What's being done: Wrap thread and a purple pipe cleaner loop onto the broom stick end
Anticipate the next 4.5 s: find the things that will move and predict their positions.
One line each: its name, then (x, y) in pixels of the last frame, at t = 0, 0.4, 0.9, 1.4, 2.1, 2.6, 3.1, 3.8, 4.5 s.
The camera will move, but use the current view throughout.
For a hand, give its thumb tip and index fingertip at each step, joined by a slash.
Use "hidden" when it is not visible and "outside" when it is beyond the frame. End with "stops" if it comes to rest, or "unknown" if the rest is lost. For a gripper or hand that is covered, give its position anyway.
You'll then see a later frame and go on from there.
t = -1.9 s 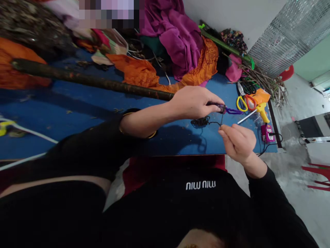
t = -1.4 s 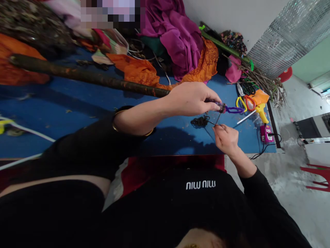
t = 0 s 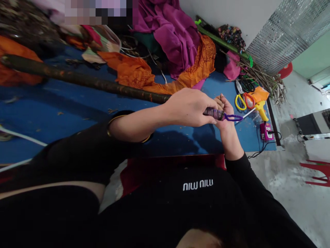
wooden broom stick with orange head and purple loop: (113, 87) (118, 92) (121, 92) (118, 92) (112, 89) (116, 91) (117, 90) (113, 88) (120, 93)
black thread bundle: hidden hidden hidden (203, 125) (221, 127) (221, 128) (214, 123) (222, 123) hidden
left hand: (216, 119)/(210, 115) (217, 118)/(213, 121) (219, 121)/(216, 123) (218, 118)/(222, 118) (219, 107)/(223, 106) (218, 108)/(221, 106) (218, 110)/(219, 109) (221, 109)/(219, 107) (218, 119)/(216, 116)
right hand: (218, 93)/(221, 104) (222, 87)/(226, 99) (230, 78)/(227, 97) (248, 82)/(241, 98) (225, 137)/(220, 137) (242, 128)/(229, 138) (207, 133)/(207, 136) (201, 144)/(200, 143) (230, 96)/(227, 109)

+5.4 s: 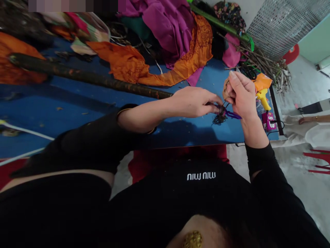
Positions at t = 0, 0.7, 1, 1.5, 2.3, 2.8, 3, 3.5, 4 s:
wooden broom stick with orange head and purple loop: (116, 84) (111, 83) (114, 85) (114, 85) (108, 80) (110, 83) (111, 84) (114, 86) (111, 84)
black thread bundle: (220, 118) (226, 123) (228, 124) (231, 126) (227, 128) (224, 129) (223, 130) (223, 128) (225, 115)
left hand: (217, 109)/(222, 107) (218, 105)/(223, 103) (218, 104)/(223, 102) (218, 106)/(219, 104) (223, 104)/(219, 102) (217, 108)/(217, 109) (218, 111)/(216, 111) (217, 112)/(217, 112) (219, 103)/(223, 102)
right hand: (229, 70)/(230, 90) (208, 126)/(217, 131) (206, 128)/(213, 132) (202, 125)/(208, 131) (223, 128)/(219, 135) (225, 97)/(226, 109) (230, 88)/(230, 103) (225, 81)/(222, 99) (227, 99)/(228, 106)

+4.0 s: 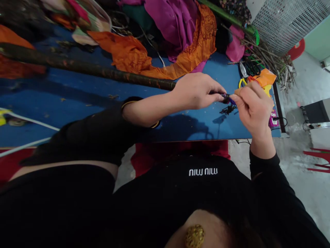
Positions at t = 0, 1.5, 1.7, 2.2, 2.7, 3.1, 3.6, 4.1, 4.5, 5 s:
wooden broom stick with orange head and purple loop: (113, 75) (106, 63) (110, 62) (107, 64) (102, 63) (105, 69) (106, 75) (104, 75) (107, 76) (105, 72)
black thread bundle: (228, 110) (213, 123) (201, 118) (202, 123) (206, 125) (212, 121) (217, 116) (209, 115) (208, 116) (214, 112)
left hand: (222, 98)/(226, 97) (223, 87)/(224, 83) (224, 87)/(223, 83) (214, 94)/(211, 91) (217, 91)/(218, 83) (214, 99)/(217, 95) (217, 109)/(212, 107) (214, 105)/(216, 101) (212, 108)/(217, 105) (214, 101)/(218, 97)
right hand: (232, 93)/(232, 101) (237, 120)/(222, 124) (238, 110)/(225, 120) (220, 119)/(211, 127) (246, 99)/(237, 115) (230, 86)/(232, 99) (226, 71)/(222, 89) (232, 72)/(225, 92) (230, 79)/(225, 96) (212, 113)/(220, 120)

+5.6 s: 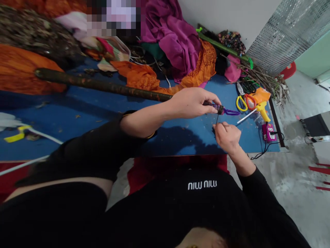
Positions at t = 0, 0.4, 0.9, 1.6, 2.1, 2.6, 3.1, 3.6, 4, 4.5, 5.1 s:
wooden broom stick with orange head and purple loop: (128, 91) (127, 84) (124, 83) (122, 84) (126, 91) (125, 99) (123, 98) (125, 97) (126, 99) (127, 76) (111, 65)
black thread bundle: (214, 129) (215, 130) (206, 136) (209, 135) (210, 129) (209, 131) (210, 130) (208, 129) (208, 131) (225, 119) (218, 113)
left hand: (215, 111)/(219, 107) (222, 100)/(219, 97) (215, 104)/(217, 99) (215, 105)/(219, 97) (215, 118)/(215, 112) (214, 122)/(211, 118) (214, 123)/(207, 120) (211, 121)/(213, 116) (210, 122)/(216, 121) (215, 86)/(222, 81) (209, 70)/(217, 66)
right hand: (213, 124)/(217, 132) (214, 131)/(212, 131) (231, 125)/(226, 134) (247, 104)/(236, 119) (234, 84)/(233, 102) (227, 82)/(230, 101) (220, 87)/(228, 103) (221, 98)/(222, 112) (225, 102)/(224, 113) (240, 65)/(235, 80) (213, 90)/(213, 95)

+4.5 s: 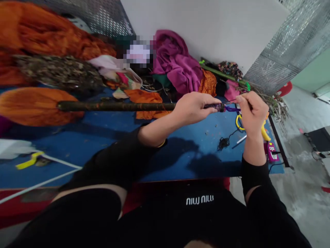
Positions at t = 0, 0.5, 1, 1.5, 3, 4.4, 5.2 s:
wooden broom stick with orange head and purple loop: (137, 107) (124, 100) (117, 99) (124, 103) (125, 100) (141, 113) (140, 113)
black thread bundle: (223, 143) (217, 139) (212, 139) (214, 138) (215, 142) (211, 144) (210, 140)
left hand: (215, 110)/(221, 105) (209, 98)/(217, 93) (209, 99)/(218, 94) (212, 105)/(218, 98) (209, 107)/(211, 103) (217, 126)/(216, 124) (218, 125)/(218, 127)
right hand: (236, 96)/(233, 106) (212, 118)/(212, 120) (219, 138)/(217, 140) (243, 126)/(237, 136) (231, 125)/(225, 133) (233, 89)/(229, 108) (220, 104)/(223, 117)

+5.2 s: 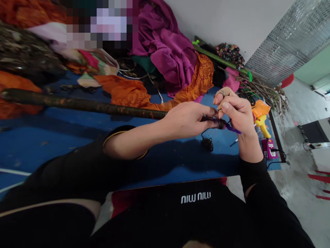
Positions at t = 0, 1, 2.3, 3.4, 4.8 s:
wooden broom stick with orange head and purple loop: (112, 109) (116, 110) (91, 101) (91, 97) (95, 98)
black thread bundle: (207, 144) (209, 144) (202, 136) stops
left hand: (216, 123)/(216, 125) (216, 123)/(216, 122) (212, 101)/(217, 95) (209, 102)/(211, 96) (208, 103)/(212, 97)
right hand: (220, 100)/(222, 115) (219, 97)/(226, 114) (240, 127)/(228, 140) (235, 120)/(229, 133) (234, 85)/(233, 111)

